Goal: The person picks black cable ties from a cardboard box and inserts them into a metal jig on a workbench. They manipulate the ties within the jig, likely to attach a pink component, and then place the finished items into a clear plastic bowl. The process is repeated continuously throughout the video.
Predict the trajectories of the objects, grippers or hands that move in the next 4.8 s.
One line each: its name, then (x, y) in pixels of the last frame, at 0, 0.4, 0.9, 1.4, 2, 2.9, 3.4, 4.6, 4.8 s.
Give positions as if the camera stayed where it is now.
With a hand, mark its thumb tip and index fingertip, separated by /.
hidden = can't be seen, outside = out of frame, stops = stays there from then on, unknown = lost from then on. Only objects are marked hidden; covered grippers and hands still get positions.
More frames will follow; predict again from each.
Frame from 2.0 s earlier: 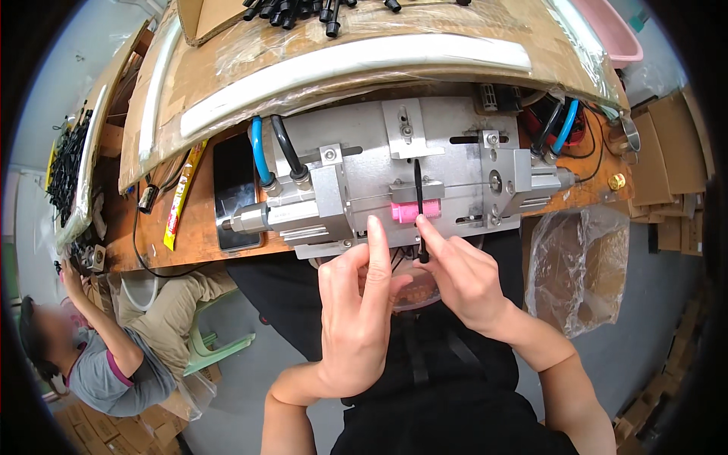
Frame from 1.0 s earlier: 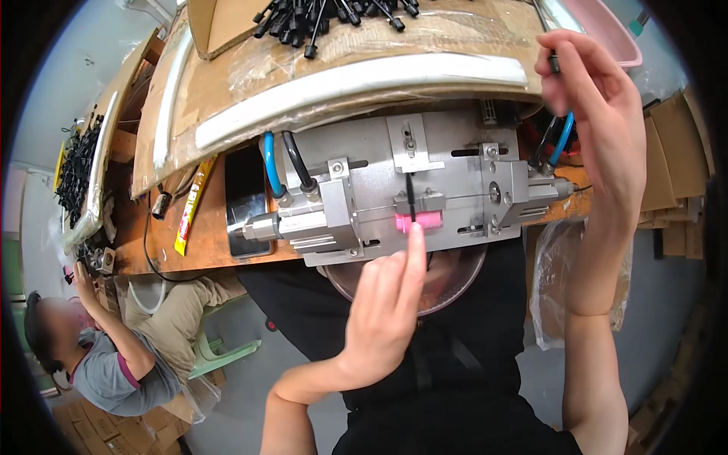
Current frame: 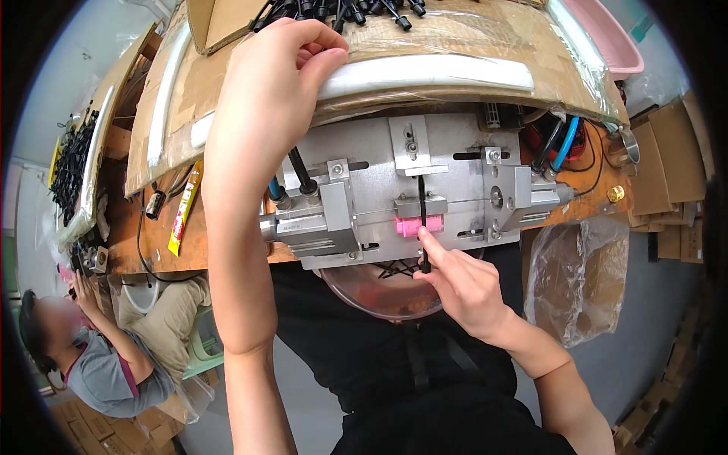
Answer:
black cable tie: hidden (416, 212) (421, 194) hidden hidden hidden hidden hidden hidden
black cable tie: hidden hidden hidden (341, 22) (356, 125) (423, 236) hidden hidden hidden
black cable tie: hidden hidden hidden hidden (581, 7) (436, 226) (421, 223) hidden hidden
black cable tie: hidden hidden hidden hidden (238, 27) (202, 55) hidden hidden hidden
black cable tie: hidden hidden hidden hidden hidden hidden hidden (342, 16) (367, 19)
left hand: (336, 54)/(335, 44) (432, 274)/(424, 223) (404, 254)/(424, 192) (337, 16)/(335, 2) (375, 203)/(387, 140) (209, 75)/(204, 46) (347, 239)/(346, 182) (326, 46)/(348, 21) (343, 39)/(362, 19)
right hand: (419, 271)/(422, 225) (470, 257)/(483, 212) (474, 203)/(477, 161) (383, 47)/(389, 34) (628, 23)/outside (440, 276)/(439, 235) (443, 276)/(453, 216) (452, 14)/(457, 10) (435, 17)/(441, 6)

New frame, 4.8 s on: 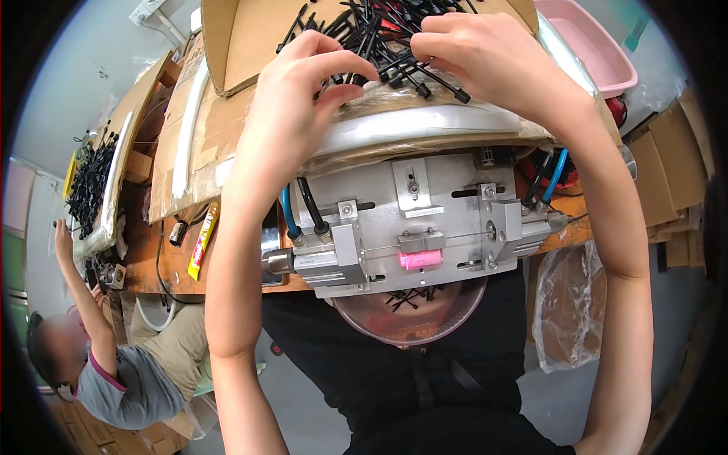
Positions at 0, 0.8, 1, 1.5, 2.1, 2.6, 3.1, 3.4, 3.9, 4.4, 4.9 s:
black cable tie: (370, 73) (388, 212) (423, 246) (424, 263) hidden hidden hidden hidden hidden hidden hidden
black cable tie: hidden hidden (580, 52) (472, 296) (418, 258) hidden hidden hidden hidden hidden hidden
black cable tie: hidden hidden hidden hidden (349, 142) (425, 244) hidden hidden hidden hidden hidden
black cable tie: hidden hidden hidden hidden hidden (525, 81) (568, 152) (435, 263) (426, 252) hidden hidden
black cable tie: hidden hidden hidden hidden hidden hidden hidden hidden (316, 73) (412, 245) (419, 242)
left hand: (349, 89)/(366, 70) (381, 294)/(390, 235) (417, 302)/(425, 255) (392, 242)/(419, 199) (370, 243)/(368, 170) (419, 300)/(429, 253) (361, 89)/(391, 68) (344, 69)/(359, 64) (303, 119)/(309, 102) (407, 301)/(411, 257) (418, 299)/(420, 249)
right hand: (432, 62)/(437, 52) outside (577, 38)/(563, 33) (463, 306)/(471, 276) (436, 235)/(442, 199) (545, 73)/(528, 73) (595, 222)/(573, 184) (432, 306)/(440, 272) (434, 302)/(432, 256) (448, 1)/outside (486, 277)/(492, 237)

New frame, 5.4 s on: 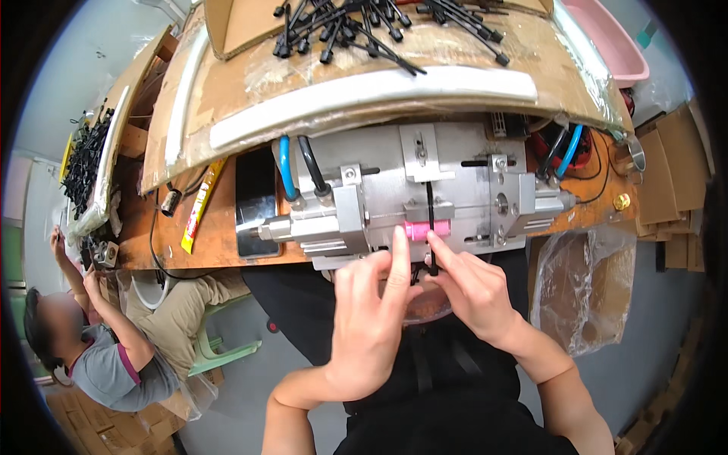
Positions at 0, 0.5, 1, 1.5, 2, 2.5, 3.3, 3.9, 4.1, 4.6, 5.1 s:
black cable tie: hidden hidden (404, 155) (435, 210) hidden hidden hidden hidden hidden hidden hidden
black cable tie: (472, 32) (465, 21) (581, 24) (615, 122) (429, 225) (435, 256) hidden hidden hidden hidden hidden
black cable tie: hidden hidden hidden hidden hidden hidden (428, 212) (437, 230) hidden hidden hidden
black cable tie: hidden hidden hidden hidden hidden hidden (592, 45) (450, 228) (432, 223) hidden hidden
black cable tie: hidden hidden hidden hidden hidden hidden (342, 55) (350, 55) (363, 52) (418, 219) (421, 192)
black cable tie: hidden hidden hidden hidden hidden hidden (457, 40) (457, 40) (457, 40) (445, 36) (539, 124)
left hand: (405, 290)/(406, 228) (377, 2)/outside (386, 248)/(396, 182) (437, 269)/(439, 219) (337, 54)/(333, 44) outside (421, 277)/(434, 225) (304, 70)/(316, 54) (309, 70)/(317, 67) (408, 283)/(421, 234) (417, 241)/(431, 185)
right hand: (432, 277)/(431, 229) (496, 46)/(501, 36) (586, 54)/(575, 33) (591, 188)/(602, 159) (434, 274)/(433, 228) (506, 35)/(500, 19) (627, 90)/(604, 60) (446, 278)/(452, 234) (431, 272)/(433, 227) (486, 37)/(486, 15) (515, 224)/(530, 199)

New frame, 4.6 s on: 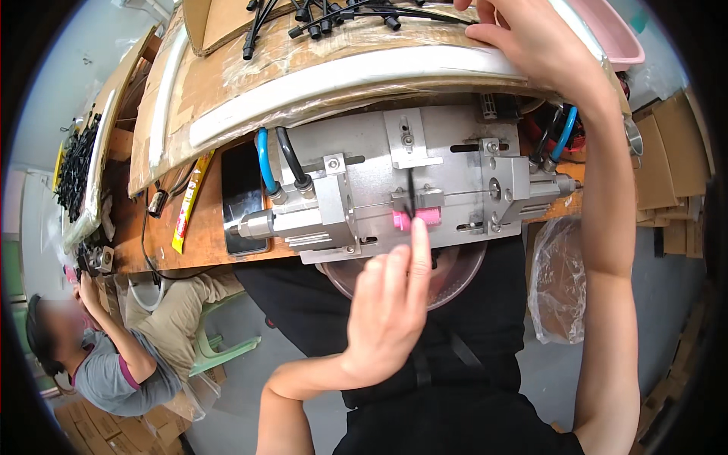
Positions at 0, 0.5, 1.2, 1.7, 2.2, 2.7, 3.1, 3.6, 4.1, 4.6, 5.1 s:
black cable tie: (412, 207) (413, 179) hidden hidden hidden hidden hidden hidden hidden hidden hidden
black cable tie: (435, 15) (538, 104) (422, 216) (422, 216) (422, 216) hidden hidden hidden hidden hidden hidden
black cable tie: hidden hidden hidden (389, 36) (365, 46) (424, 202) (421, 198) (421, 291) hidden hidden hidden
black cable tie: hidden hidden hidden hidden hidden hidden (513, 210) (425, 211) hidden hidden hidden
black cable tie: hidden hidden hidden hidden hidden hidden hidden (311, 28) (427, 209) (431, 212) hidden
left hand: (403, 274)/(415, 223) (410, 231)/(423, 170) (341, 48)/(363, 30) (345, 66)/(366, 50) (323, 78)/(344, 56) (420, 264)/(431, 213) (407, 265)/(428, 203) (310, 40)/(308, 23) (417, 272)/(429, 216) (410, 75)/(414, 38) (392, 40)/(375, 24)
right hand: (479, 16)/outside (515, 211)/(531, 184) (439, 275)/(446, 218) (327, 18)/(349, 12) outside/(376, 3) unknown

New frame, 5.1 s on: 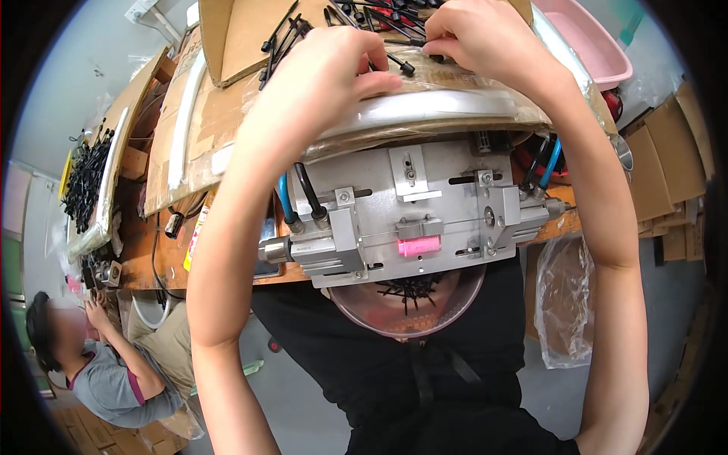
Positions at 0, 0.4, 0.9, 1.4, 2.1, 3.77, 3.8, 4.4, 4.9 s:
black cable tie: hidden hidden (380, 54) (414, 235) (421, 239) hidden hidden hidden hidden
black cable tie: (433, 52) (472, 48) (527, 48) (585, 56) (480, 230) hidden hidden hidden hidden
black cable tie: hidden hidden hidden hidden hidden (540, 149) (519, 177) (423, 239) hidden
black cable tie: hidden hidden hidden hidden hidden hidden hidden (340, 107) (422, 230)
left hand: (387, 84)/(372, 68) (377, 63)/(373, 49) (361, 70)/(366, 59) (402, 301)/(421, 254) (386, 231)/(395, 171) (422, 288)/(418, 238) (420, 289)/(417, 238) (338, 153)/(339, 103) (416, 287)/(424, 239)
right hand: (437, 47)/(441, 48) (483, 2)/(488, 3) (569, 2)/outside (628, 88)/(595, 63) (468, 283)/(477, 241) (517, 226)/(533, 171) (491, 251)/(511, 198) (429, 295)/(429, 229) (480, 60)/(474, 53)

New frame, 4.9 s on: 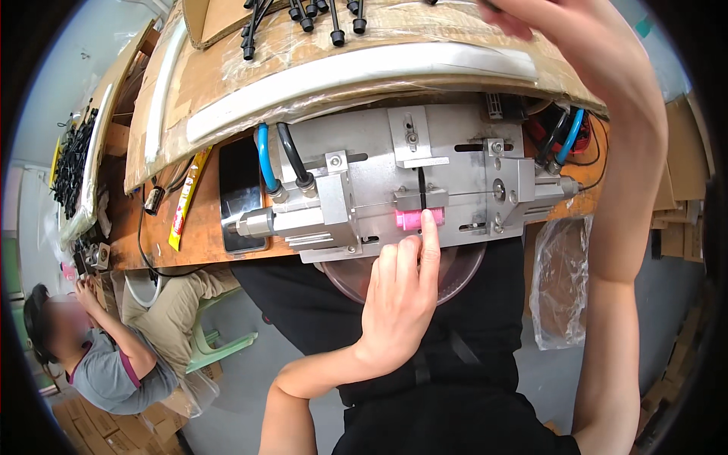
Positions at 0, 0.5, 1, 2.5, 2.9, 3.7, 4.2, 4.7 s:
black cable tie: (489, 6) (426, 222) (426, 213) hidden hidden hidden hidden hidden
black cable tie: (334, 17) (331, 21) (352, 15) hidden hidden hidden hidden hidden
black cable tie: hidden hidden hidden hidden hidden hidden (396, 172) (412, 204)
black cable tie: hidden hidden hidden hidden hidden outside (459, 74) (502, 213)
left hand: (415, 263)/(425, 211) (320, 40)/(316, 22) (361, 37)/(359, 18) (363, 44)/(376, 15) (412, 275)/(421, 221) outside (382, 267)/(401, 199) (403, 271)/(416, 212)
right hand: (503, 11)/(493, 5) (426, 273)/(427, 229) (493, 13)/outside (415, 268)/(419, 218) (464, 251)/(476, 205) (434, 7)/outside outside (507, 225)/(519, 182)

